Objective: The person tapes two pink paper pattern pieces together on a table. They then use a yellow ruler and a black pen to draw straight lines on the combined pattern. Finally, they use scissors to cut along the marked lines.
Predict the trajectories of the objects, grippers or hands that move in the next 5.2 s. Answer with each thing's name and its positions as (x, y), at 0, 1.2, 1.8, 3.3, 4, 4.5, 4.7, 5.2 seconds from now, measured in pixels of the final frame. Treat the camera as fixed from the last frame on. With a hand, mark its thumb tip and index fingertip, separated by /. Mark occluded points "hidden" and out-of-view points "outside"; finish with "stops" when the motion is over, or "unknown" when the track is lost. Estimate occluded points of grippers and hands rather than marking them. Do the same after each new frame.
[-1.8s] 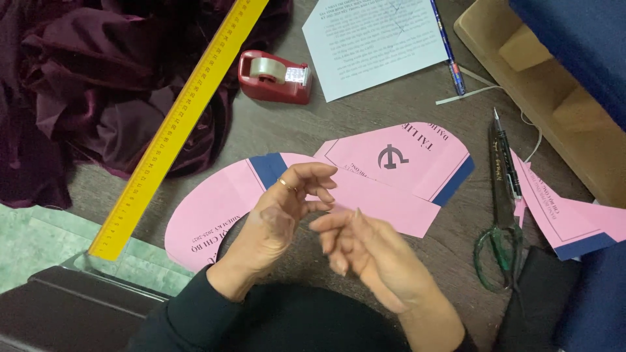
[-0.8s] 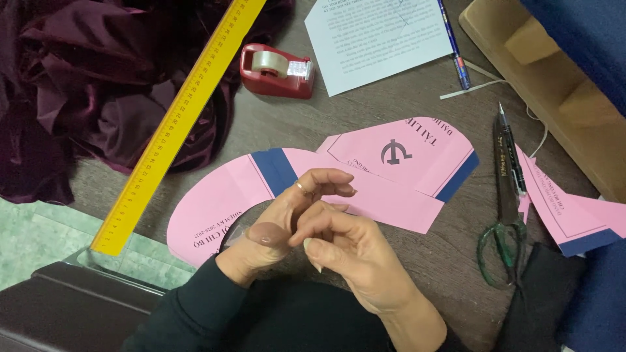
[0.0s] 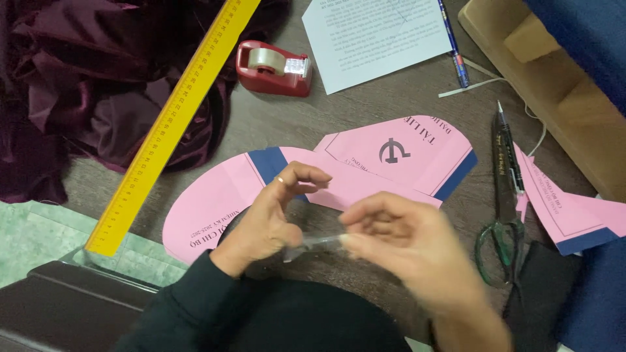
long clear tape strip: (316, 243) (378, 231) (341, 234) (362, 166) (352, 163) stops
left hand: (292, 241)/(326, 182) (357, 226)/(353, 230) (325, 221)/(324, 221) (340, 158)/(339, 162) (332, 158)/(327, 149) stops
right hand: (342, 246)/(344, 225) (403, 242)/(397, 220) (357, 236)/(360, 219) (383, 171)/(387, 153) (372, 170)/(383, 158) (371, 169)/(383, 160) stops

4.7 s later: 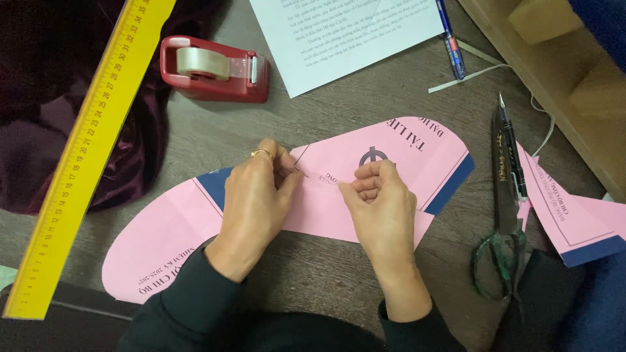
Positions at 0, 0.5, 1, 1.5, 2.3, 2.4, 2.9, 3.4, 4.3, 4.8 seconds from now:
clear tape strip: hidden hidden hidden hidden hidden hidden hidden hidden (347, 104) (394, 228)
left hand: (295, 177)/(288, 171) (294, 177)/(287, 171) (294, 178)/(288, 173) (308, 195)/(328, 176) (268, 197)/(288, 165) (280, 201)/(298, 168) (230, 171)/(230, 128) (224, 108)/(211, 51) (224, 103)/(203, 15) (383, 218)/(372, 225)
right hand: (346, 187)/(359, 177) (345, 187)/(357, 178) (342, 188)/(355, 179) (342, 187)/(364, 185) (360, 178)/(371, 182) (345, 180)/(369, 182) (341, 142)/(347, 133) (228, 85)/(242, 82) (361, 111)/(366, 117) (399, 234)/(413, 252)

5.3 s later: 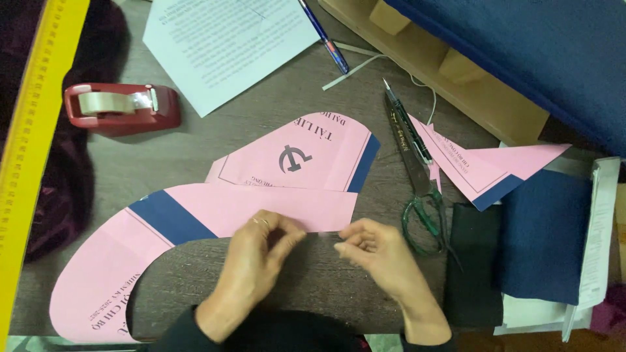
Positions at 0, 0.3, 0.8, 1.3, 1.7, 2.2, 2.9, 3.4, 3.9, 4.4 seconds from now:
clear tape strip: (322, 238) (326, 221) (317, 226) (306, 232) (307, 230) (332, 194) (324, 197) (316, 192) (322, 191) (325, 191)
left hand: (303, 235)/(301, 237) (298, 220)/(295, 223) (299, 227)/(297, 228) (289, 235)/(283, 235) (291, 230)/(286, 223) (314, 189)/(311, 191) (304, 201)/(291, 192) (290, 192)/(291, 182) (292, 194)/(294, 187) (291, 201)/(303, 191)
right hand: (339, 249)/(338, 241) (361, 217)/(349, 214) (333, 227)/(328, 224) (322, 231)/(323, 239) (325, 231)/(325, 238) (349, 204)/(347, 207) (344, 203)/(343, 207) (339, 200)/(339, 203) (349, 196)/(348, 201) (349, 199)/(347, 203)

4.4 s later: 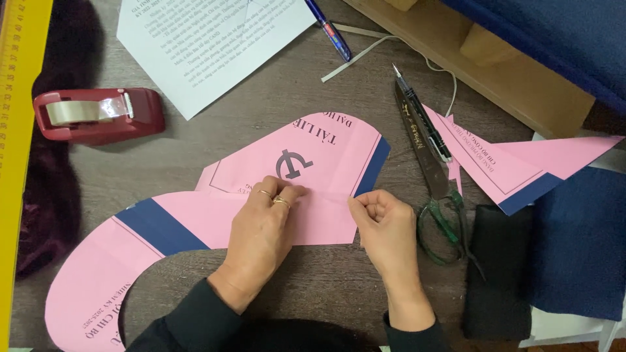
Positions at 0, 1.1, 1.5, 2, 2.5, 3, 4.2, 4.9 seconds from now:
left hand: (289, 208)/(302, 197) (286, 219)/(305, 194) (296, 225)/(309, 206) (304, 233)/(327, 211) (316, 207)/(328, 186) (317, 209)/(328, 184) (326, 199)/(329, 183) (325, 200)/(328, 184)
right hand: (353, 205)/(352, 209) (350, 201)/(352, 211) (351, 200)/(354, 215) (350, 201)/(355, 212) (353, 200)/(354, 207) (357, 201)/(356, 209) (356, 199)/(358, 206) (358, 198)/(368, 207)

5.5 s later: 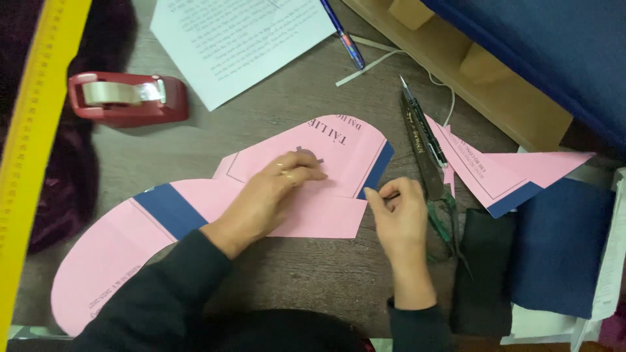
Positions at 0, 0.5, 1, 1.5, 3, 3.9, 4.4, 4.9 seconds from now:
short clear tape piece: hidden hidden hidden (161, 94) (280, 168) (340, 233) (365, 204) (367, 198)
left hand: (300, 190)/(325, 179) (123, 133)/(75, 77) (148, 127)/(128, 78) (142, 126)/(125, 79) (265, 180)/(254, 142) (337, 229)/(334, 231) (357, 204)/(358, 204) (361, 195)/(360, 197)
right hand: (369, 191)/(384, 197) (225, 91)/(219, 86) (131, 95)/(144, 96) (162, 101)/(172, 101) (282, 168)/(281, 169) (344, 237)/(345, 236) (373, 213)/(368, 206) (406, 209)/(396, 198)

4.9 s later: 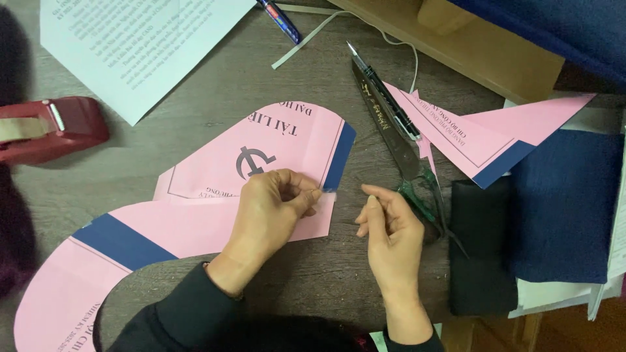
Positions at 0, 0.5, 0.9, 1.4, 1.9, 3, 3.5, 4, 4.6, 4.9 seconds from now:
left hand: (320, 192)/(320, 194) (319, 191)/(321, 194) (318, 190)/(320, 192) (319, 191)/(319, 192) (316, 190)/(319, 192) (294, 222)/(308, 186) (101, 220)/(99, 192) (44, 161)/(0, 112) (42, 155)/(6, 111) (37, 154)/(3, 109)
right hand: (372, 200)/(362, 189) (358, 212)/(347, 199) (349, 216)/(341, 197) (339, 221)/(333, 195) (339, 222)/(331, 193) (333, 222)/(326, 195) (295, 173)/(292, 167) outside/(18, 94) (26, 124)/(55, 118) (77, 118)/(85, 117)

